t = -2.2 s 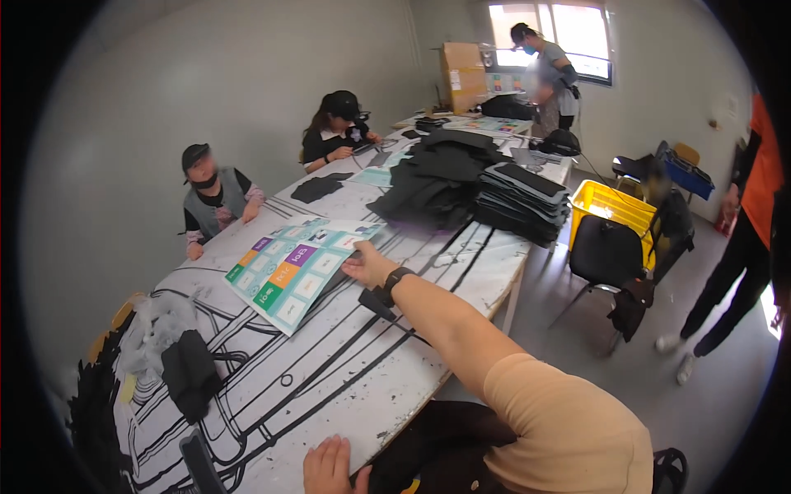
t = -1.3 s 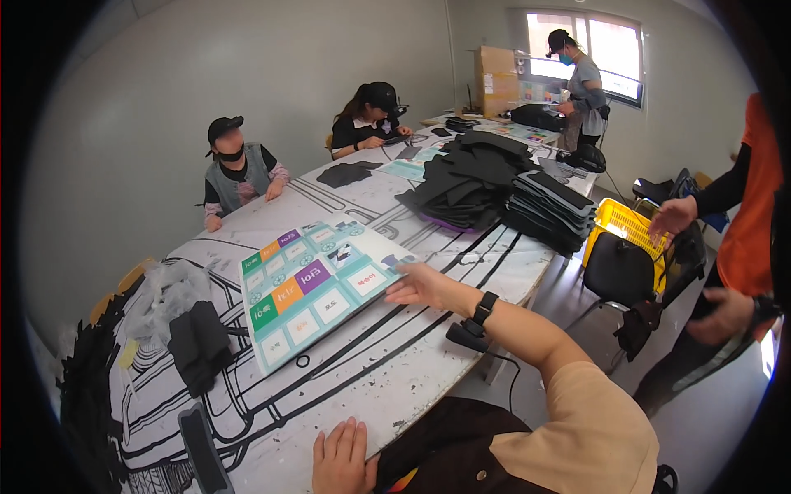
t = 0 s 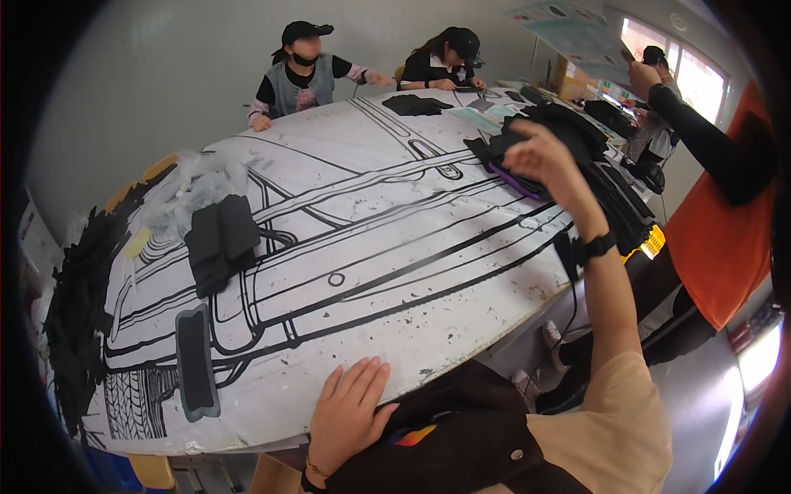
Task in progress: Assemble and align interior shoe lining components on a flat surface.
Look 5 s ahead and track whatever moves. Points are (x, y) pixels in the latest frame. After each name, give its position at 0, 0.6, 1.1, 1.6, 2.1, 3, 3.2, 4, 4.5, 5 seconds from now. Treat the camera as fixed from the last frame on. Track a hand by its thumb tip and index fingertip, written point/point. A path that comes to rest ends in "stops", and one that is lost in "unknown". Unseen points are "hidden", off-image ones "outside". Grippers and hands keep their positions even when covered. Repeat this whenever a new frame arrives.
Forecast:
left hand: (388, 406)/(383, 369) (377, 406)/(373, 379) (344, 405)/(349, 390) (322, 391)/(329, 380) (330, 400)/(334, 381) (347, 407)/(355, 386) stops
right hand: (531, 139)/(515, 127) (522, 253)/(506, 243) (510, 269)/(495, 253) (510, 274)/(493, 264) (516, 263)/(501, 257) (528, 252)/(512, 245) (527, 249)/(511, 242) (511, 259)/(497, 251) stops

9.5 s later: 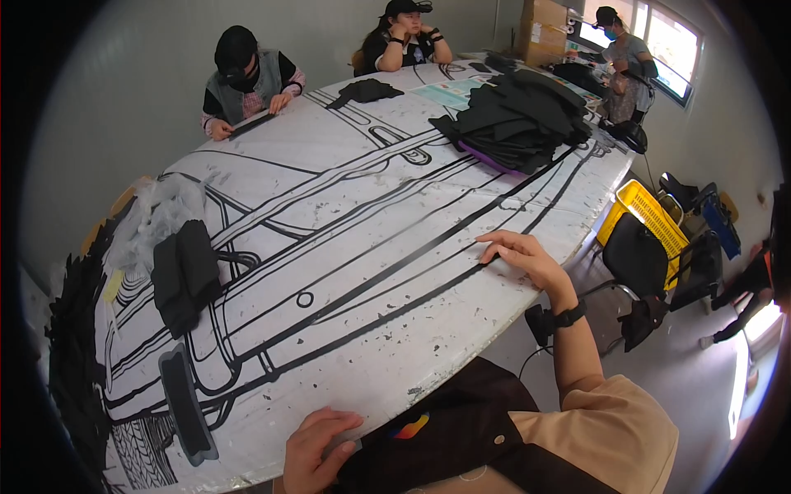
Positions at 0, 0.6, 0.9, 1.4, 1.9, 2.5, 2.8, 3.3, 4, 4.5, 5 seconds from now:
left hand: (351, 441)/(355, 422) (351, 441)/(355, 422) (351, 441)/(355, 422) (348, 439)/(350, 416) (348, 440)/(352, 418) (351, 441)/(353, 420) (349, 442)/(352, 422) (349, 441)/(351, 420) (350, 435)/(350, 418) (353, 432)/(354, 418) (367, 435)/(358, 409)
right hand: (498, 250)/(478, 241) (498, 250)/(477, 242) (497, 250)/(477, 241) (498, 251)/(477, 238) (497, 253)/(478, 236) (509, 261)/(482, 233) (516, 257)/(487, 229) (526, 251)/(495, 225) (520, 233)/(501, 218) (516, 230)/(499, 216) (486, 122)/(465, 116)

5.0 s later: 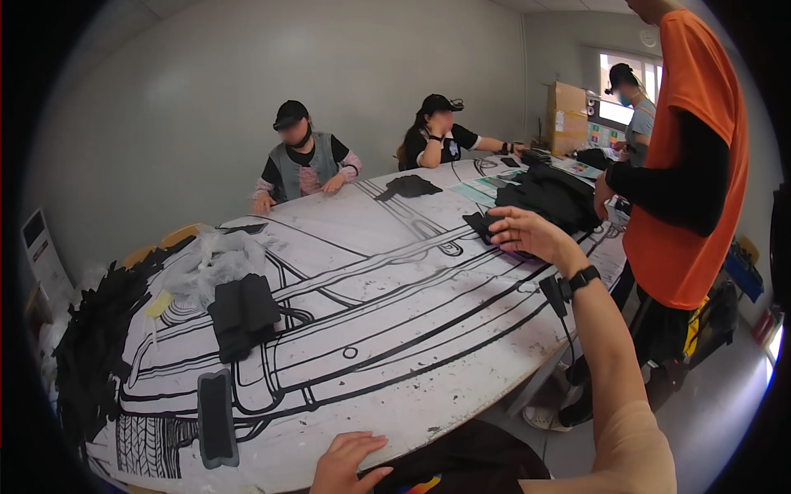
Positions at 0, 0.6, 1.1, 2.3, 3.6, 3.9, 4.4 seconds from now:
teal printed board with green and orange panels: hidden hidden hidden (430, 136) (381, 252) stops
gray fabric lining piece: hidden hidden hidden hidden (424, 246) (421, 249) (447, 278)
left hand: (385, 467)/(381, 444) (421, 456)/(424, 420) (437, 449)/(446, 416) (448, 461)/(454, 425) (452, 456)/(455, 422) (445, 451)/(453, 417) (442, 452)/(451, 418)
right hand: (504, 220)/(489, 215) (471, 173)/(466, 167) (465, 192)/(465, 183) (513, 149)/(492, 168) (448, 248)/(437, 234) (447, 262)/(429, 244) (480, 284)/(473, 263)

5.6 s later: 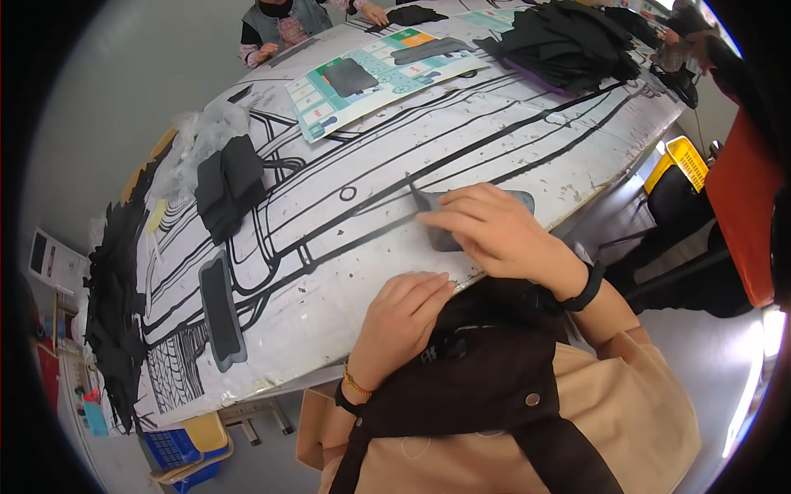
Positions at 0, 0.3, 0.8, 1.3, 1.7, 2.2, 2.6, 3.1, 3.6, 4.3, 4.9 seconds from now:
gray fabric lining piece: (476, 219) (451, 222) (457, 223) (406, 239) (398, 243) (382, 272) (376, 273) (430, 265) (427, 271) (396, 268) (396, 268)
black foam pad: hidden hidden hidden hidden hidden hidden hidden (212, 190) (169, 183) (297, 274) (404, 265)
left hand: (437, 307)/(449, 287) (428, 297)/(440, 278) (407, 283)/(401, 262) (372, 314)/(366, 298) (363, 316)/(345, 295) (327, 322)/(297, 295) (228, 307)/(198, 287) (214, 206)/(197, 190) (154, 198)/(146, 194) (248, 340)/(243, 332) (336, 294)/(334, 283)
right hand: (463, 233)/(428, 213) (508, 219)/(482, 190) (549, 203)/(537, 172) (496, 210)/(475, 177) (495, 206)/(482, 173) (493, 223)/(481, 203) (486, 260)/(467, 256) (500, 244)/(496, 228) (493, 278)/(460, 241) (466, 272)/(446, 252) (490, 252)/(478, 241)

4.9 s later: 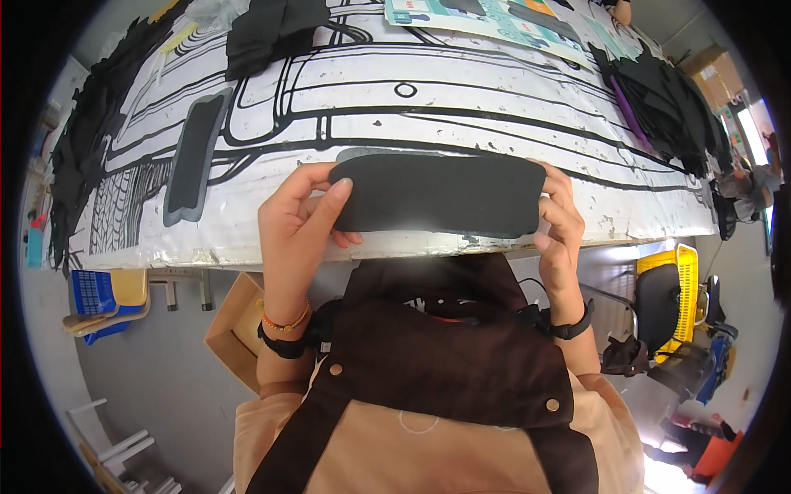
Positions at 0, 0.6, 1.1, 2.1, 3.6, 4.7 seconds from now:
left hand: (345, 186)/(347, 173) (355, 207)/(343, 181) (356, 201)/(352, 175) (354, 203)/(354, 180) (347, 195)/(349, 182) (353, 202)/(361, 187)
right hand: (527, 231)/(519, 214) (517, 215)/(527, 222) (512, 210)/(524, 225) (509, 209)/(521, 226) (502, 212)/(523, 237) (418, 257)/(417, 210)

